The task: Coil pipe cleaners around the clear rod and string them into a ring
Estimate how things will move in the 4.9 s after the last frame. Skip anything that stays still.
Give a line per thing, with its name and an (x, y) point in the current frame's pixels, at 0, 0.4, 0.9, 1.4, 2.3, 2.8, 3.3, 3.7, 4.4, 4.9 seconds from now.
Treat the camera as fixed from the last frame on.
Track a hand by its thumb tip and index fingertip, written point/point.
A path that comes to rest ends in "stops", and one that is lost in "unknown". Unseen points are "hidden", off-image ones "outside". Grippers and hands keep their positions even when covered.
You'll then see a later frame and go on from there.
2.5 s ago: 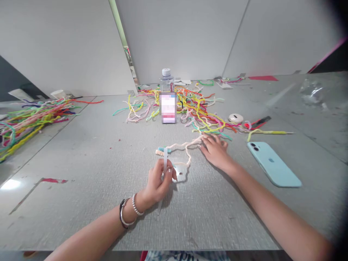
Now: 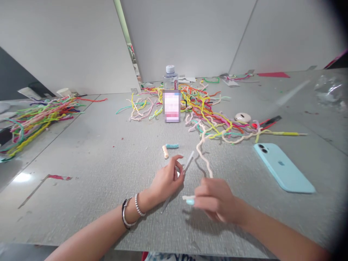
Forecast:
clear plastic rod: (179, 179) (178, 182) (180, 179) (181, 177) (196, 160) (200, 159) (202, 160) (200, 160) (201, 158) (203, 159)
cream pipe cleaner: (207, 162) (191, 153) (188, 163) (197, 181) (207, 177) (203, 181) stops
left hand: (181, 174)/(183, 159) (183, 175)/(185, 162) (183, 176)/(185, 162) (183, 174)/(184, 161) (185, 176)/(188, 162) (182, 170)/(186, 162) (182, 170)/(185, 165) (183, 175)/(181, 176) (181, 173)/(183, 161) (182, 172)/(184, 163)
right hand: (201, 198)/(194, 205) (200, 164)/(189, 164) (188, 188)/(181, 186) (186, 215)/(175, 213) (199, 152)/(193, 155) (191, 162)/(188, 161) (189, 162)/(183, 159) (188, 163)/(182, 168) (190, 160)/(190, 163) (190, 160)/(195, 168)

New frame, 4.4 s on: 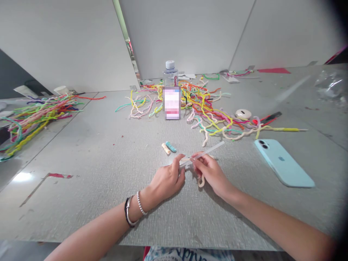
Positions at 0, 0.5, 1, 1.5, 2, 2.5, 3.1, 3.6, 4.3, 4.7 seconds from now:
clear plastic rod: (202, 154) (204, 155) (204, 155) (201, 155) (201, 156) (201, 155) (205, 156) (204, 154) (209, 161) (214, 164)
cream pipe cleaner: (202, 179) (203, 179) (203, 179) (202, 180) (203, 181) (189, 170) (191, 164) (192, 156) (211, 152) (220, 153)
left hand: (182, 170)/(184, 158) (183, 168)/(185, 160) (183, 168)/(185, 165) (187, 178)/(189, 170) (190, 176)/(185, 172) (190, 175)/(181, 172) (188, 170)/(184, 172) (183, 158)/(180, 172) (187, 163)/(179, 176) (187, 164)/(181, 175)
right hand: (191, 157)/(191, 159) (191, 157)/(196, 165) (191, 156)/(194, 163) (190, 157)/(192, 164) (189, 158)/(192, 166) (191, 159)/(189, 167) (188, 169)/(185, 164) (184, 167)/(185, 161) (185, 171)/(192, 174) (187, 170)/(191, 172)

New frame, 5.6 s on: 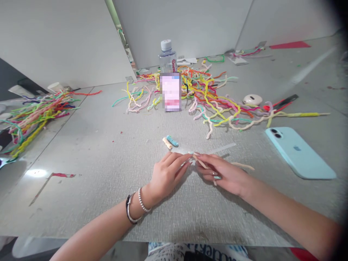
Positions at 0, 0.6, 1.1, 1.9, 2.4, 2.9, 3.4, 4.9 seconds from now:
clear plastic rod: (210, 152) (213, 148) (211, 146) (214, 154) (212, 155) (221, 173) (223, 185) (206, 150)
cream pipe cleaner: (217, 168) (225, 152) (216, 148) (216, 154) (216, 152) (219, 142) (222, 142) (207, 151)
left hand: (188, 165)/(192, 158) (186, 162)/(189, 157) (191, 169)/(191, 164) (192, 163)/(187, 171) (187, 155)/(183, 174) (189, 158)/(183, 172) (190, 162)/(177, 172) (183, 166)/(181, 173)
right hand: (194, 155)/(199, 163) (192, 158)/(194, 156) (190, 157)/(193, 160) (189, 159)/(193, 163) (188, 163)/(190, 162) (193, 167)/(191, 172) (195, 170)/(191, 176) (187, 164)/(186, 160)

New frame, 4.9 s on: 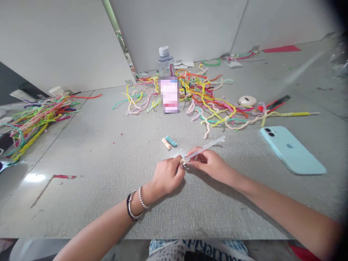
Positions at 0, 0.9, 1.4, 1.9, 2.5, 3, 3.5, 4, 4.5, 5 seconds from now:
clear plastic rod: (203, 149) (222, 168) (228, 191) (192, 172) (197, 143) (209, 149) (205, 149) (209, 150) (212, 154) (211, 155)
cream pipe cleaner: (204, 150) (206, 150) (221, 156) (220, 155) (206, 162) (191, 176) (190, 174) (189, 168) stops
left hand: (182, 165)/(181, 172) (200, 179)/(183, 184) (203, 205)/(188, 194) (190, 174)/(181, 176) (182, 175)/(180, 173) (190, 186)/(183, 187) (188, 169)/(181, 184) (184, 165)/(182, 180) (187, 166)/(182, 181) (185, 164)/(181, 179)
right hand: (186, 163)/(185, 159) (189, 177)/(194, 172) (200, 183)/(212, 189) (191, 168)/(196, 178) (195, 171)/(189, 173) (199, 180)/(193, 183) (198, 180)/(190, 179) (190, 172)/(194, 174) (188, 169)/(189, 164) (187, 170)/(191, 168)

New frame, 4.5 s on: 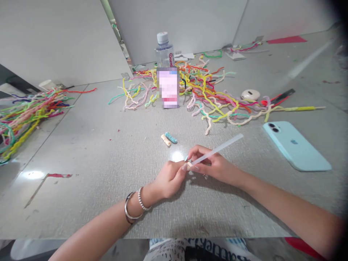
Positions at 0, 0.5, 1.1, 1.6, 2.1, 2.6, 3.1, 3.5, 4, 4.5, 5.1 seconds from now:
clear plastic rod: (214, 151) (214, 152) (218, 154) (215, 146) (210, 142) (207, 142) (212, 142) (212, 141) (210, 136) stops
cream pipe cleaner: (190, 167) (190, 167) (190, 167) (191, 159) (191, 155) (191, 155) (192, 160) (194, 159) (191, 152) stops
left hand: (188, 164)/(182, 179) (186, 162)/(181, 178) (186, 156)/(181, 176) (188, 163)/(187, 160) (186, 159)/(186, 161) (186, 159)/(188, 162) (187, 160)/(185, 172) (192, 165)/(191, 164) (186, 156)/(189, 164) (187, 160)/(188, 161) (186, 156)/(188, 164)
right hand: (190, 167)/(190, 162) (188, 168)/(192, 166) (187, 167)/(188, 168) (189, 156)/(200, 161) (192, 150)/(195, 164) (192, 154)/(190, 152) (192, 158)/(193, 159) (191, 155)/(200, 159) (194, 148)/(194, 155) (194, 150)/(193, 152) (192, 152)/(190, 152)

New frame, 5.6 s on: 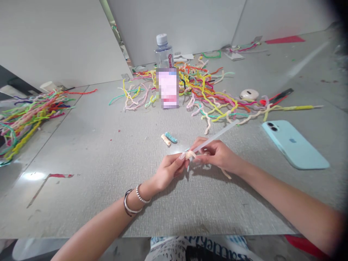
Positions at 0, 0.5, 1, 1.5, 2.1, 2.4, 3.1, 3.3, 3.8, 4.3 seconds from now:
clear plastic rod: (212, 138) (214, 141) (211, 138) (210, 137) (212, 134) (205, 131) (210, 134) (210, 133) (210, 132) (212, 135)
cream pipe cleaner: (190, 155) (191, 157) (190, 153) (190, 152) (194, 154) (190, 148) (191, 152) (192, 152) (191, 150) (195, 154)
left hand: (186, 155)/(184, 170) (185, 154)/(188, 169) (189, 158)/(188, 162) (185, 151)/(186, 166) (193, 160)/(192, 160) (187, 155)/(191, 157) (187, 153)/(189, 164) (190, 157)/(192, 161) (186, 155)/(186, 158) (191, 158)/(189, 164)
right hand: (192, 160)/(190, 156) (191, 154)/(190, 155) (191, 151)/(195, 154) (193, 150)/(187, 150) (193, 147)/(200, 153) (194, 144)/(192, 148) (193, 146)/(189, 148) (193, 145)/(193, 149) (194, 144)/(190, 145) (195, 146)/(202, 152)

